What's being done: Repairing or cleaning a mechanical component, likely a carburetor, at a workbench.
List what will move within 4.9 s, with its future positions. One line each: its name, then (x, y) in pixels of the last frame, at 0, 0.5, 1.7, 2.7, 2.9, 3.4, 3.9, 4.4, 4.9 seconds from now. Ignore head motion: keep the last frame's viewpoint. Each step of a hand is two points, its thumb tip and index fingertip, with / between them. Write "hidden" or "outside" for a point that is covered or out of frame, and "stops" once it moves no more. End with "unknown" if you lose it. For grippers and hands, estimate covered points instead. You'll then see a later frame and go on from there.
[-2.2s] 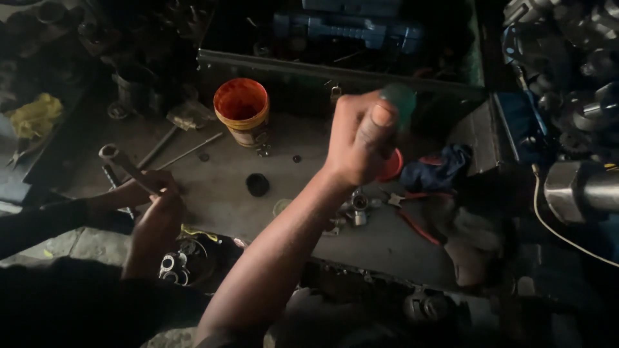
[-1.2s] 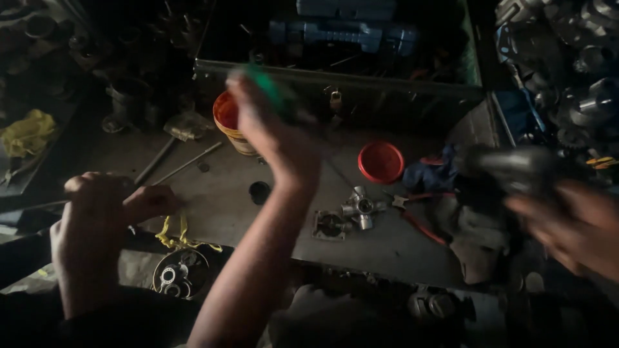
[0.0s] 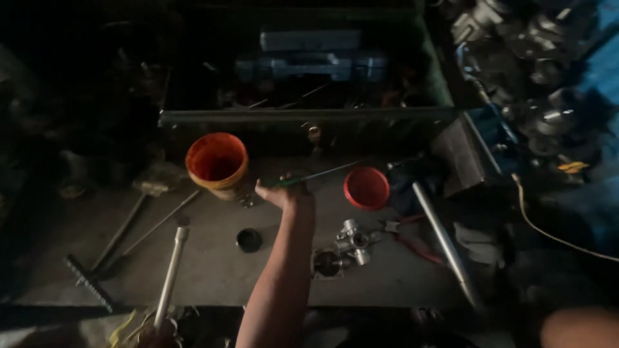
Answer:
green-handled long screwdriver: (308, 177) (311, 184) (290, 207) stops
cast aluminium valve body: (357, 241) (357, 241) (352, 244) (225, 282) (207, 311) (166, 327) (156, 317) (151, 322) (184, 232)
left hand: (259, 181)/(270, 175) (259, 195)/(277, 185) (376, 263)/(369, 234) (202, 261)/(228, 247) (168, 282)/(198, 270) (130, 301)/(188, 274) (129, 290)/(189, 264) (118, 291)/(171, 271) (150, 216)/(174, 201)

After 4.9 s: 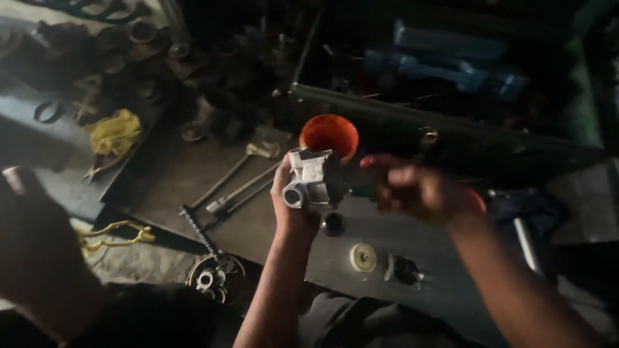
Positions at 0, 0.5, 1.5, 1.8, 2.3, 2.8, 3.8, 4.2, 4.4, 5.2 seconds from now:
cast aluminium valve body: (312, 179) (382, 180) (366, 216) (325, 221) (287, 271) (281, 267) (288, 248) (349, 212) (362, 215) (379, 206)
left hand: (286, 157)/(306, 150) (378, 166)/(383, 152) (355, 196)/(370, 185) (318, 210)/(321, 196) (242, 247)/(259, 225) (255, 245)/(287, 231) (256, 235)/(279, 218) (320, 196)/(351, 199) (339, 191)/(368, 197) (362, 177)/(388, 185)
right hand: (393, 170)/(367, 163) (421, 255)/(406, 205) (416, 256)/(388, 216) (373, 257)/(351, 225) (306, 158)/(317, 154) (308, 157)/(315, 155) (334, 168)/(328, 160) (403, 254)/(373, 207) (429, 249)/(394, 204) (434, 264)/(404, 225)

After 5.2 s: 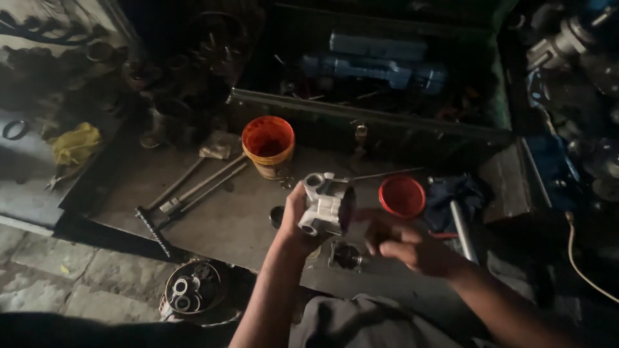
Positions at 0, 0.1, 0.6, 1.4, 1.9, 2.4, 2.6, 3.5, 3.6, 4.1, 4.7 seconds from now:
cast aluminium valve body: (326, 205) (323, 204) (326, 211) (326, 218) (332, 224) (330, 228) (328, 230) (326, 218) (328, 224) (323, 224) (326, 233)
left hand: (307, 178)/(332, 183) (309, 179)/(332, 184) (308, 185)/(331, 194) (310, 191)/(332, 199) (315, 201)/(333, 206) (307, 201)/(334, 208) (310, 203)/(334, 211) (302, 197)/(331, 200) (302, 198)/(329, 202) (312, 218)/(321, 208) (308, 209)/(330, 216)
right hand: (381, 255)/(352, 220) (370, 244)/(348, 208) (371, 275)/(349, 251) (370, 276)/(350, 249) (371, 282)/(353, 247) (366, 297)/(344, 252) (383, 257)/(356, 229) (367, 266)/(359, 249) (362, 276)/(335, 239) (359, 277)/(341, 250) (360, 271)/(352, 254)

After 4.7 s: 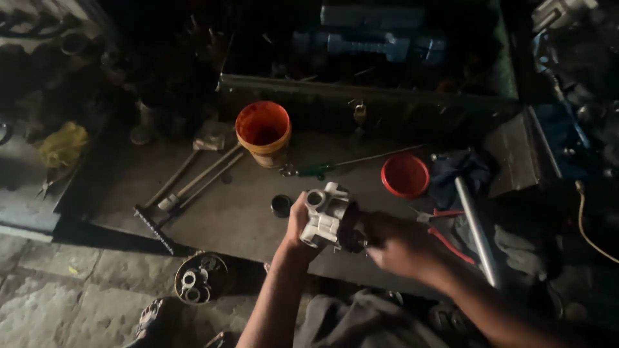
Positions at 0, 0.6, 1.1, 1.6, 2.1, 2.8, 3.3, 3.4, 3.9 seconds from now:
cast aluminium valve body: (329, 217) (358, 227) (362, 207) (368, 209) stops
cream plastic piston disc: (316, 244) (316, 244) (303, 238) (278, 238) (215, 241) (234, 161) (318, 137) (330, 137) (347, 120)
left hand: (310, 193)/(332, 199) (346, 212)/(357, 208) (305, 233)/(294, 220) (299, 242)/(286, 237) (240, 244)/(239, 236) (282, 192)/(265, 171) (335, 179)/(326, 159) (344, 180)/(335, 160) (360, 173)/(356, 148)
right hand: (364, 254)/(355, 237) (354, 252)/(379, 183) (355, 225)/(358, 169) (276, 174)/(275, 137) (255, 164)/(270, 158) (287, 130)/(276, 124) (363, 198)/(346, 165) (373, 191)/(363, 155) (386, 178)/(395, 140)

